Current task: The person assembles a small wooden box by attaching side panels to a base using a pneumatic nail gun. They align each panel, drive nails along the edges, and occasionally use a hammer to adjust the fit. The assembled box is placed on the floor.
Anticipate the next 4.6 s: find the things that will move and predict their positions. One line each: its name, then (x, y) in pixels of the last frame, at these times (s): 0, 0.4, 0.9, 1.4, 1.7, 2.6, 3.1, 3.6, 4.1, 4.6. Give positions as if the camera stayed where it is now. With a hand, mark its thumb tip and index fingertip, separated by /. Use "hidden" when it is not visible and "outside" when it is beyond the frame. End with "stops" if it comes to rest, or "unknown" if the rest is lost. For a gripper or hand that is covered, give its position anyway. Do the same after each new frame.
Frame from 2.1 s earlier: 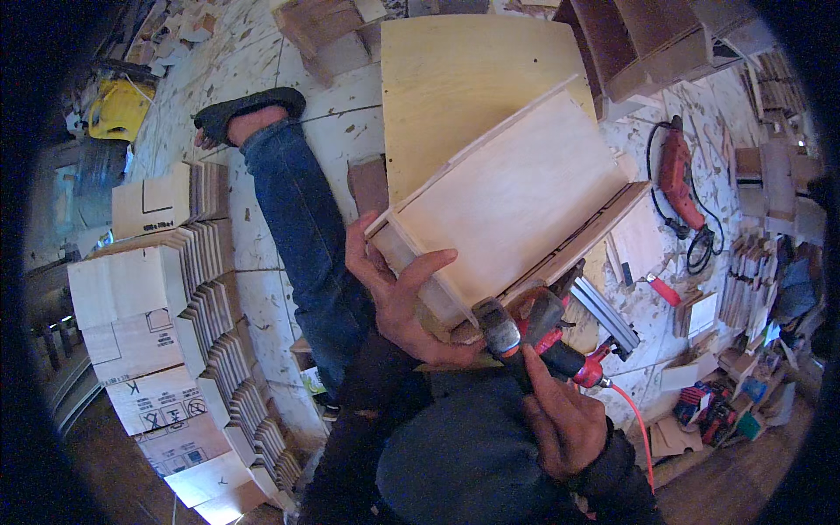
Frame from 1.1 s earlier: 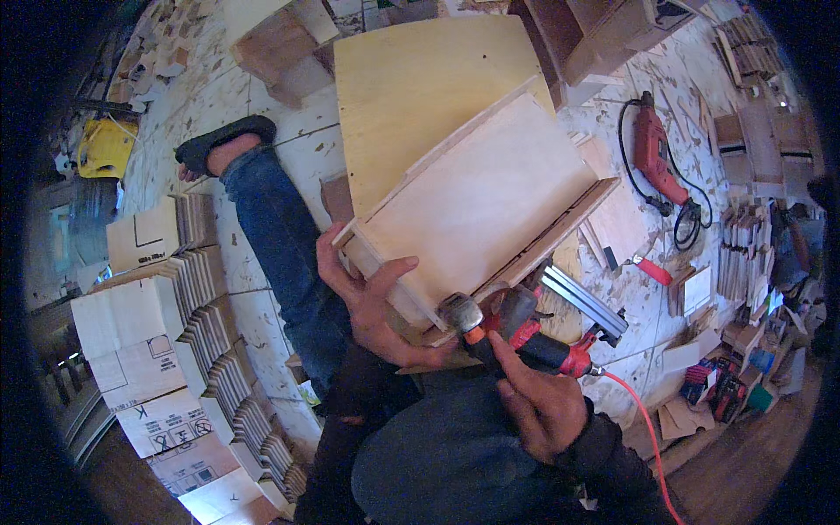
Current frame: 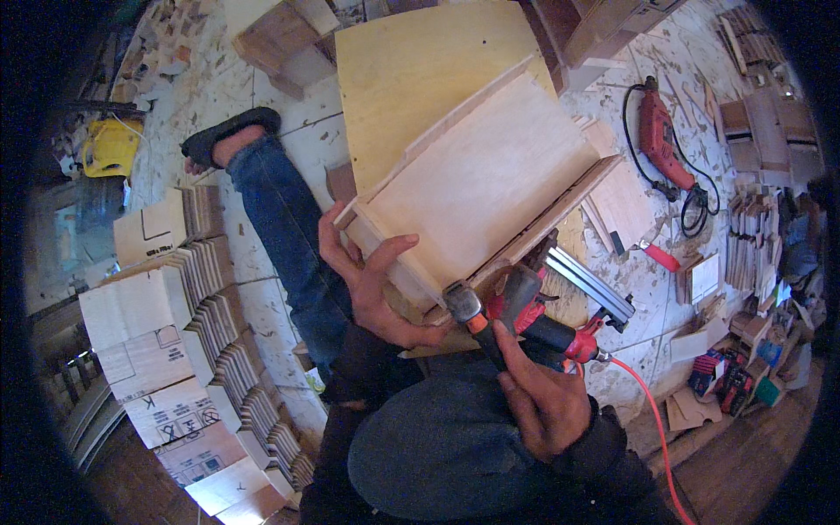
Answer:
small plywood box: (475, 192) (476, 192) (478, 190) (484, 192) (472, 185) (469, 152) (446, 107) (454, 99) (461, 107) (462, 108)
hammer with orange and black handle: (486, 336) (481, 336) (486, 328) (485, 338) (546, 350) (661, 341) stops
orange-handled pliers: hidden hidden hidden hidden hidden hidden (565, 344) (581, 397) (458, 298) (461, 290)
left hand: (461, 314)/(412, 237) (454, 317)/(411, 233) (455, 314)/(412, 233) (455, 316)/(412, 235) (452, 295)/(404, 222) (401, 224)/(361, 179) (367, 137)/(305, 97) (370, 121)/(328, 82) (385, 127)/(344, 88) (386, 127)/(346, 89)
right hand: (501, 382)/(500, 319) (496, 382)/(494, 320) (501, 377)/(500, 313) (503, 384)/(502, 319) (552, 383)/(568, 326) (580, 378)/(584, 369) (559, 354)/(576, 345) (587, 427)/(577, 402) (479, 336)/(450, 317) (482, 324)/(458, 306)

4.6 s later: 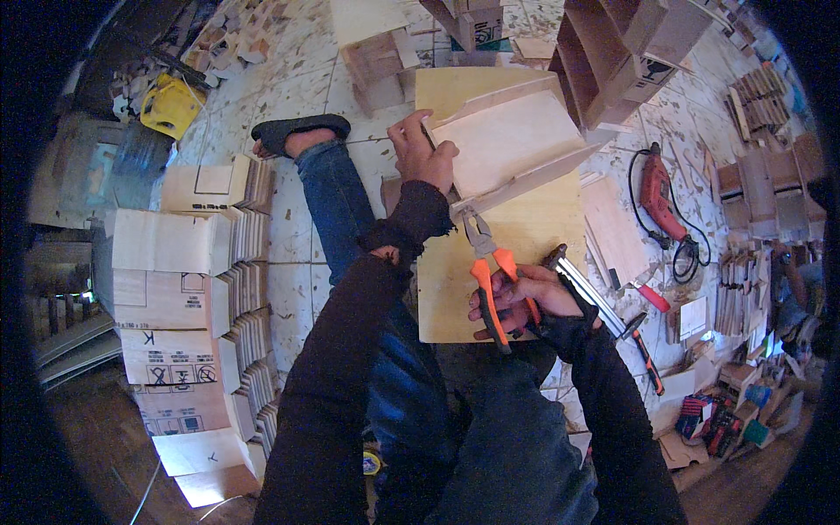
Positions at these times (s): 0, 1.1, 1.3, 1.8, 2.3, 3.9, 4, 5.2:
small plywood box: (507, 146) (508, 145) (507, 144) (515, 153) (512, 151) (494, 168) (492, 169) (503, 163)
orange-handled pliers: (492, 270) (491, 274) (492, 270) (489, 275) (482, 273) (659, 361) (660, 360) (637, 354)
left hand: (449, 149)/(427, 114) (450, 150)/(427, 114) (450, 150)/(426, 114) (450, 150)/(435, 117) (445, 155)/(431, 118) (427, 135)/(405, 96) (425, 138)/(402, 104) (439, 186)/(438, 162)
right hand: (505, 298)/(487, 286) (507, 299)/(475, 283) (507, 295)/(482, 284) (489, 284)/(477, 286) (475, 294)/(487, 284) (647, 370)/(657, 347) (649, 370)/(657, 345) (623, 364)/(633, 353)

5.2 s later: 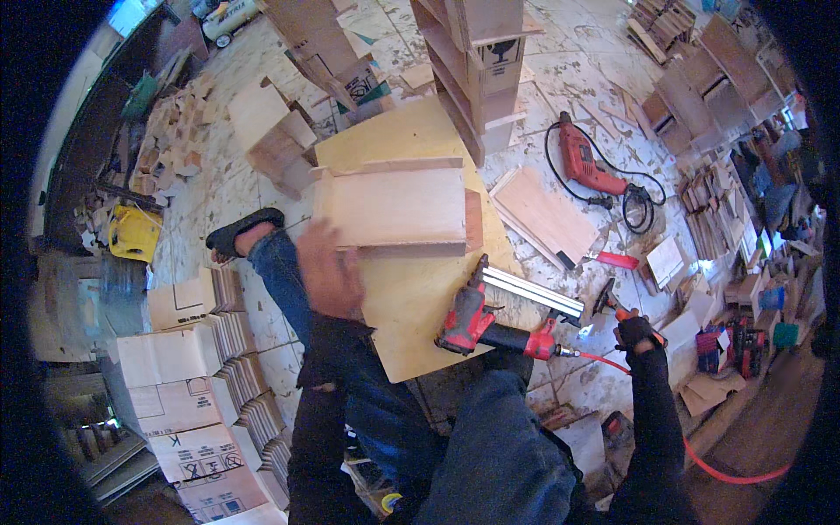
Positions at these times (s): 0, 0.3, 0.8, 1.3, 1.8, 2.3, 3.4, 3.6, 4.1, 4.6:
small plywood box: (396, 207) (387, 200) (370, 249) (426, 245) (437, 233) (438, 229) (402, 247) (262, 154) (241, 105) (241, 105)
orange-handled pliers: (626, 318) (610, 334) stops
red pneumatic nail gun: (500, 319) (500, 319) (482, 315) (500, 336) (412, 347) (424, 337) (540, 301) (522, 301) (513, 305) (505, 311)
plywood side panel with round notch: (177, 302) (177, 302) (177, 302) (177, 302) (177, 302) (177, 302) (177, 302) (177, 302) (177, 302) (168, 279)
left hand: (349, 249)/(340, 230) (381, 191)/(371, 208) (437, 239)/(423, 223) (410, 211)/(388, 207) (420, 206)/(397, 206) (424, 204)/(402, 206) (373, 302)/(379, 295) (242, 203)/(248, 197) (224, 192)/(208, 202) (193, 269)/(174, 267)
right hand: (615, 333)/(622, 319) (599, 325)/(615, 305) (507, 336)/(503, 297) (546, 335)/(528, 298) (462, 355)/(449, 315) (464, 349)/(448, 313) (531, 323)/(546, 297) (519, 322)/(532, 281) (502, 340)/(517, 289) (495, 337)/(513, 300)

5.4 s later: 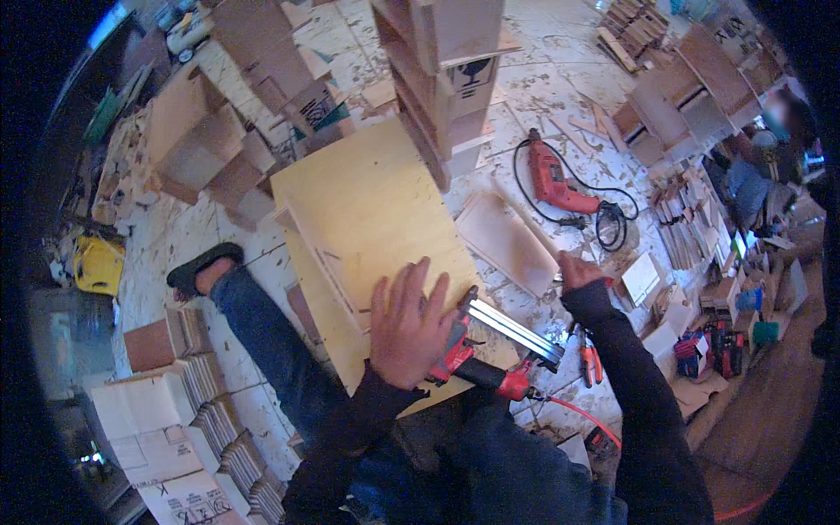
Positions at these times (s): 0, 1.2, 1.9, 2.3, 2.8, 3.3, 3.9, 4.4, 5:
red pneumatic nail gun: (488, 354) (488, 354) (488, 354) (486, 340) (513, 294) (487, 282) (457, 310) (508, 322) (499, 348)
plywood side panel with round notch: (335, 269) (340, 245) (330, 250) (329, 251) (326, 253) (324, 254) (326, 249) (322, 243) (313, 246)
rectangular plywood panel: (512, 240) (436, 298) (433, 287) (428, 290) (426, 295) (421, 297) (414, 298) (409, 298) (390, 309)
left hand: (446, 315)/(437, 285) (378, 339)/(358, 318) (381, 334)/(368, 318) (384, 331)/(370, 314) (388, 329)/(373, 313) (390, 329)/(374, 313) (393, 324)/(377, 308) (374, 323)/(350, 306) (408, 320)/(338, 311)
right hand: (566, 274)/(564, 258) (437, 305)/(441, 278) (441, 309)/(452, 279) (489, 378)/(498, 332) (496, 358)/(517, 351) (471, 342)/(500, 348) (442, 382)/(457, 351) (477, 388)/(495, 348) (497, 386)/(502, 332)

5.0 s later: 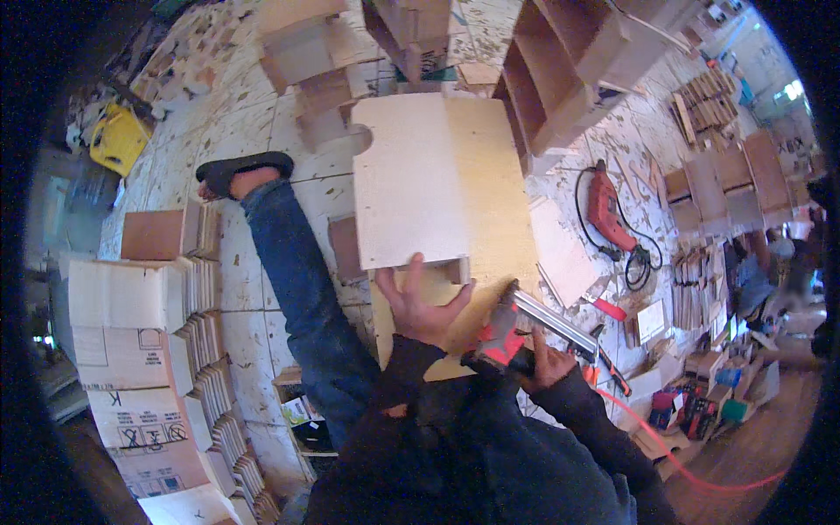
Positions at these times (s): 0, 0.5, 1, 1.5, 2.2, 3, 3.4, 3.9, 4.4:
red pneumatic nail gun: (525, 341) (495, 351) (503, 349) (513, 352) (489, 343) stops
rectangular plywood panel: (458, 269) (432, 273) stops
left hand: (468, 286)/(412, 254) (438, 296)/(385, 269) (471, 318)/(452, 297) (475, 322)/(461, 302) (545, 363)/(552, 330) (545, 366)/(557, 343) (546, 364)/(555, 350) (544, 367)/(555, 343) (547, 367)/(570, 344)
right hand: (515, 375)/(538, 326) (486, 376)/(498, 338) (490, 371)/(492, 337) (541, 353)/(561, 331) (558, 352)/(557, 339) (568, 360)/(567, 349) (566, 370)/(565, 355) (563, 365)/(559, 357) (557, 365)/(556, 358)

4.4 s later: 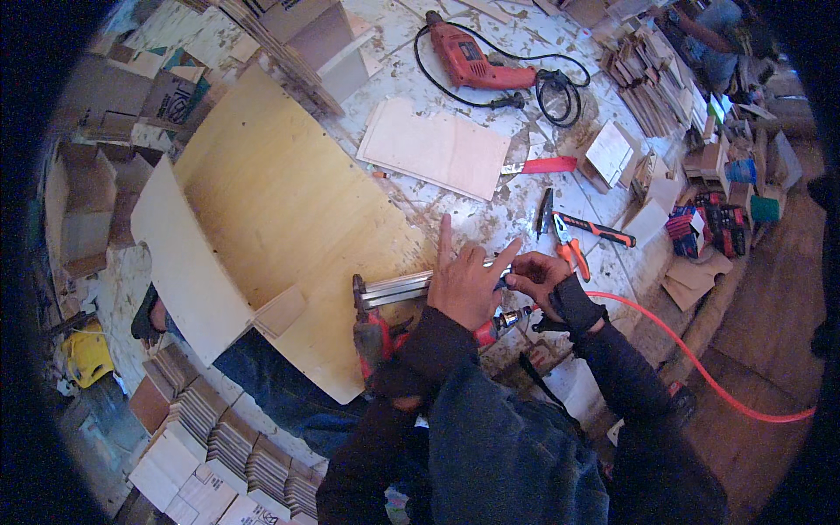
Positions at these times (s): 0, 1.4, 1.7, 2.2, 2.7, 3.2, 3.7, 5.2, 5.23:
red pneumatic nail gun: (407, 316) (410, 309) (416, 310) (430, 317) (434, 333) (437, 338) (424, 328) (423, 190) (423, 190)
left hand: (496, 292)/(507, 252) (498, 287)/(508, 236) (500, 281)/(505, 240) (386, 320)/(352, 307) (392, 368)/(345, 352) (394, 370)/(349, 359) (385, 357)/(336, 345) (348, 453)/(337, 451) (350, 456)/(342, 454)
right hand: (510, 279)/(509, 267) (533, 247)/(520, 249) (524, 241)/(516, 252) (505, 247)/(507, 261) (540, 254)/(535, 259) (558, 244)/(551, 249) (528, 248)/(519, 244) (640, 55)/(629, 38) (640, 55)/(629, 37)

